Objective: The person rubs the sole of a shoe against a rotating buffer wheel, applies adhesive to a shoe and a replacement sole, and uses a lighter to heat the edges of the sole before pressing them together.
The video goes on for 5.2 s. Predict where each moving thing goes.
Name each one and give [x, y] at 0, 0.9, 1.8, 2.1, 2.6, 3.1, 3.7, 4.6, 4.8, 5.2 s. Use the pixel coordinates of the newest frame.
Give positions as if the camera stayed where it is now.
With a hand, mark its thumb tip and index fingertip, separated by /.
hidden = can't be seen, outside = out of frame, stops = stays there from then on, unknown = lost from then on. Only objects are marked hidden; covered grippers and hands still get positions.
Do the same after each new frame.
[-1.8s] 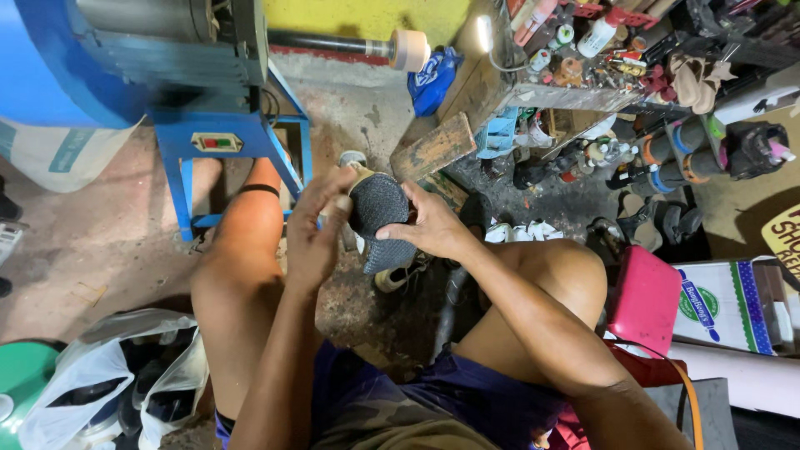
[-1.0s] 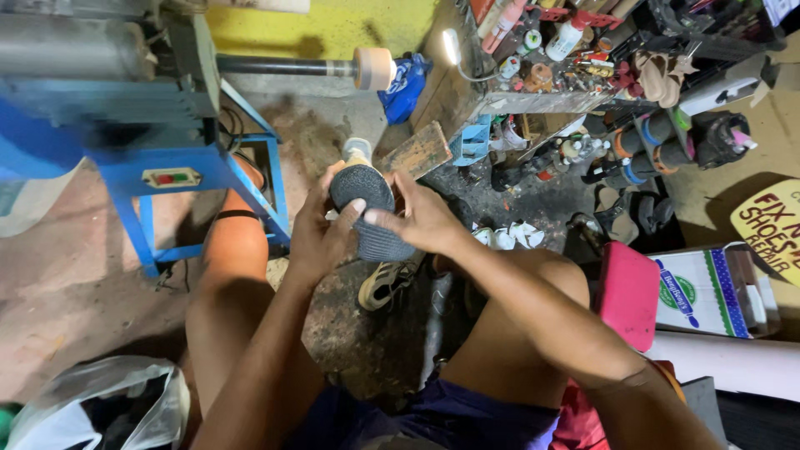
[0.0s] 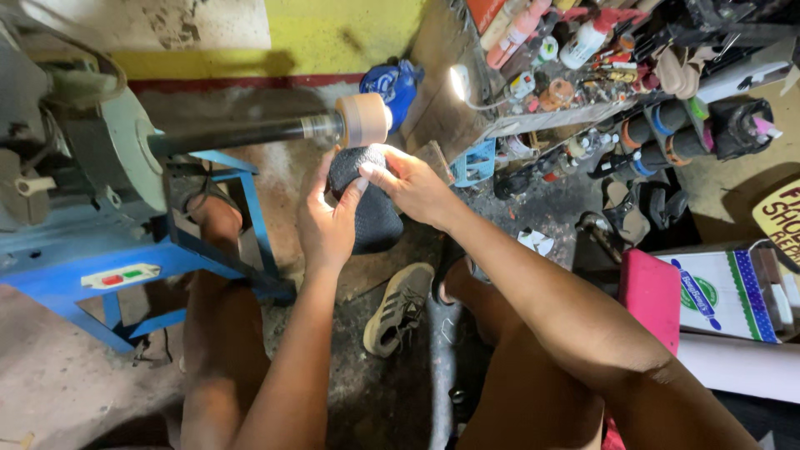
grey knit sneaker with cream and black sole: [365, 202] [356, 182] [363, 284] [348, 331] [353, 384] [353, 412] stops
grey knit sneaker with cream and black sole: [399, 309] [399, 309] [399, 309] [399, 309] [399, 309] [398, 306] [390, 323] outside outside outside
left hand: [363, 179]/[337, 150] [366, 183]/[339, 154] [370, 258]/[335, 209] [372, 344]/[326, 297] [349, 355]/[353, 346] [237, 345]/[207, 320] [145, 366]/[178, 338] outside/[393, 366] outside/[417, 351] [396, 415]/[342, 360]
right hand: [365, 172]/[356, 159] [377, 169]/[358, 160] [379, 239]/[368, 231] [397, 247]/[404, 226] [383, 344]/[390, 335] [378, 359]/[385, 349] [372, 284]/[374, 280] [457, 321]/[438, 327] [439, 308]/[419, 309] [428, 328]/[405, 258]

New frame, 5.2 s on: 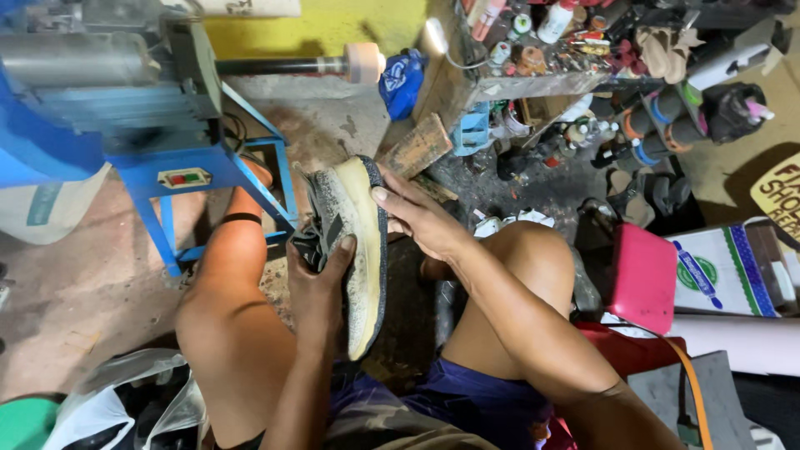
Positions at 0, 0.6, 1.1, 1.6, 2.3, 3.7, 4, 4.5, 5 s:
grey knit sneaker with cream and black sole: [350, 250] [362, 245] [351, 208] [333, 138] [331, 126] stops
left hand: [349, 242]/[319, 219] [301, 222]/[290, 209] [333, 179]/[336, 174] [319, 130]/[324, 127] [318, 119]/[324, 123] stops
right hand: [380, 196]/[375, 168] [374, 193]/[374, 180] [363, 188]/[361, 173] [350, 138]/[344, 129] [355, 123]/[351, 133] [357, 119]/[354, 124] [358, 117]/[355, 121] [360, 128]/[364, 126] [354, 113]/[350, 121]

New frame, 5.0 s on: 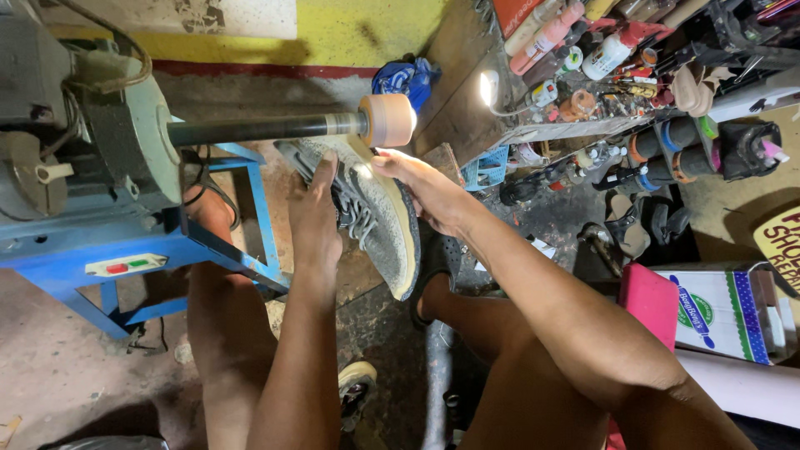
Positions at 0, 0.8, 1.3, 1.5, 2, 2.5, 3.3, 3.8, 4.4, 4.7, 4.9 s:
grey knit sneaker with cream and black sole: [369, 212] [374, 223] [380, 230] [378, 226] [369, 231] [340, 263] [364, 218] [363, 215] [367, 221] [373, 226] [375, 233]
left hand: [329, 158]/[327, 155] [341, 169]/[335, 154] [352, 184]/[332, 185] [349, 187]/[344, 175] [354, 195]/[352, 179] [333, 254]/[328, 235] [332, 168]/[323, 150] [334, 159]/[331, 149] [339, 160]/[329, 152] [346, 169]/[334, 153] [352, 177]/[332, 159]
right hand: [380, 165]/[367, 161] [391, 186]/[384, 166] [387, 173]/[376, 183] [385, 170]/[376, 183] [308, 200]/[300, 194] [318, 212]/[305, 199] [379, 179]/[366, 179] [381, 165]/[369, 177] [385, 170]/[372, 179] [390, 185]/[377, 180] [394, 195]/[378, 185]

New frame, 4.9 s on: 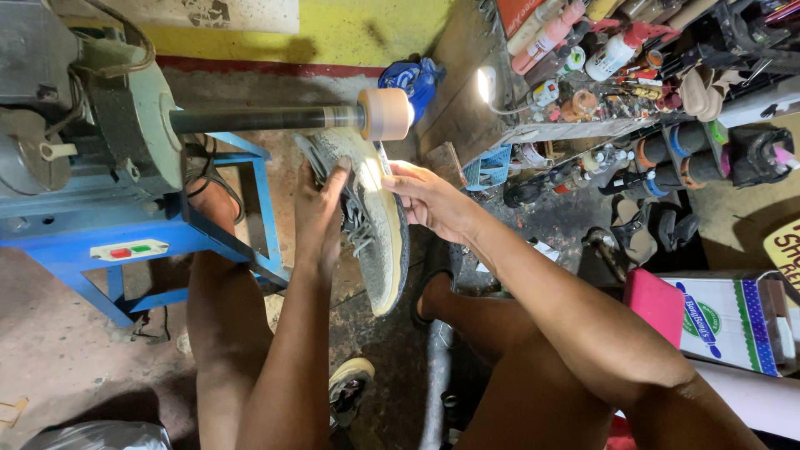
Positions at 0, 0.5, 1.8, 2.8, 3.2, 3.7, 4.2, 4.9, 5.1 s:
grey knit sneaker with cream and black sole: [369, 219] [361, 224] [361, 226] [366, 239] [356, 227] [358, 233] [356, 230] stops
left hand: [346, 162]/[329, 146] [337, 167]/[334, 151] [340, 167]/[326, 153] [353, 185]/[344, 160] [341, 172]/[330, 148] [346, 180]/[330, 153] [348, 175]/[328, 147] [346, 163]/[330, 147] [348, 165]/[332, 144]
right hand: [387, 181]/[373, 172] [374, 158]/[361, 160] [376, 160]/[363, 154] [383, 168]/[369, 160] [373, 154]/[360, 154] [377, 163]/[361, 153] [374, 178]/[359, 160] [372, 164]/[356, 159] [371, 167]/[357, 160]

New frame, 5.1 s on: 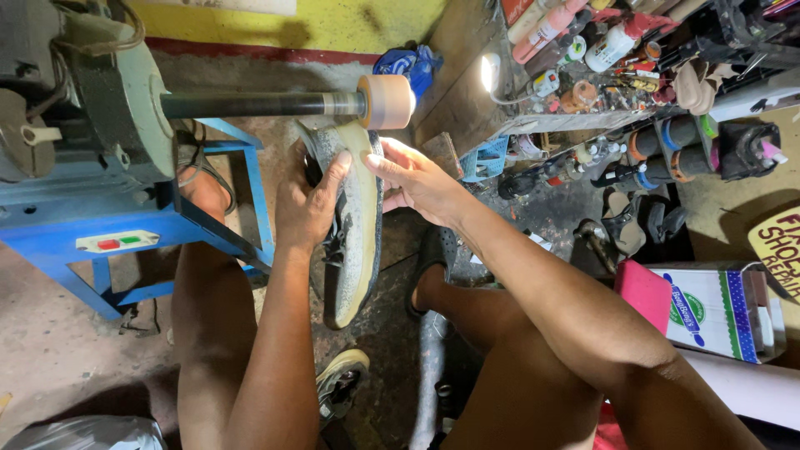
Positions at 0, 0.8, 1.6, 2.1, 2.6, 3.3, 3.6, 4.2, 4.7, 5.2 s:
grey knit sneaker with cream and black sole: [351, 220] [351, 218] [351, 208] [353, 182] [346, 181] [349, 189] [353, 193] [351, 191] [355, 186] [355, 172]
left hand: [345, 157]/[328, 134] [347, 158]/[320, 131] [355, 172]/[326, 128] [356, 187]/[344, 181] [351, 183]/[348, 173] [345, 147]/[343, 144] [346, 140]/[343, 135] [342, 132]/[343, 133] [352, 142]/[352, 137] [343, 147]/[351, 159]
right hand: [369, 158]/[354, 151] [369, 162]/[353, 155] [376, 180]/[360, 148] [376, 206]/[366, 142] [373, 195]/[357, 143] [366, 153]/[349, 150] [368, 145]/[353, 143] [368, 141]/[354, 147] [374, 151]/[360, 139] [373, 169]/[361, 134]

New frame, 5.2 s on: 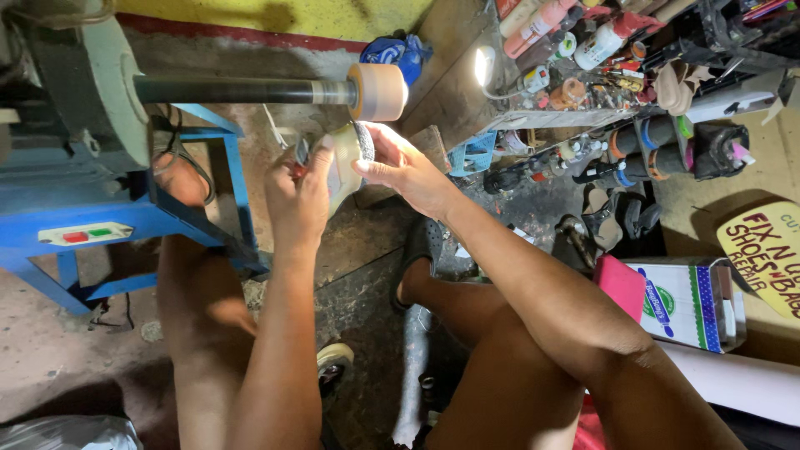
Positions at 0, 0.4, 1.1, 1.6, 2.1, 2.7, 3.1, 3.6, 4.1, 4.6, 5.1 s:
grey knit sneaker with cream and black sole: [338, 167] [332, 161] [330, 163] [328, 164] [327, 166] [309, 186] [302, 199] [313, 201] [342, 258] [408, 379] [475, 427]
left hand: [325, 141]/[334, 154] [329, 146]/[334, 150] [331, 143]/[332, 145] [330, 146]/[330, 148] [326, 148]/[326, 150] [332, 157]/[322, 165] [338, 171]/[324, 169] [337, 180]/[327, 179] [341, 230]/[342, 241] [395, 339]/[383, 362] [477, 426]/[477, 387]
right hand: [357, 165]/[344, 129] [365, 141]/[345, 123] [364, 144]/[343, 127] [367, 146]/[345, 129] [365, 159]/[347, 131] [367, 169]/[369, 163] [364, 172]/[367, 177] [359, 177]/[360, 183] [377, 226]/[379, 231] [491, 372]/[481, 357] outside/[541, 423]

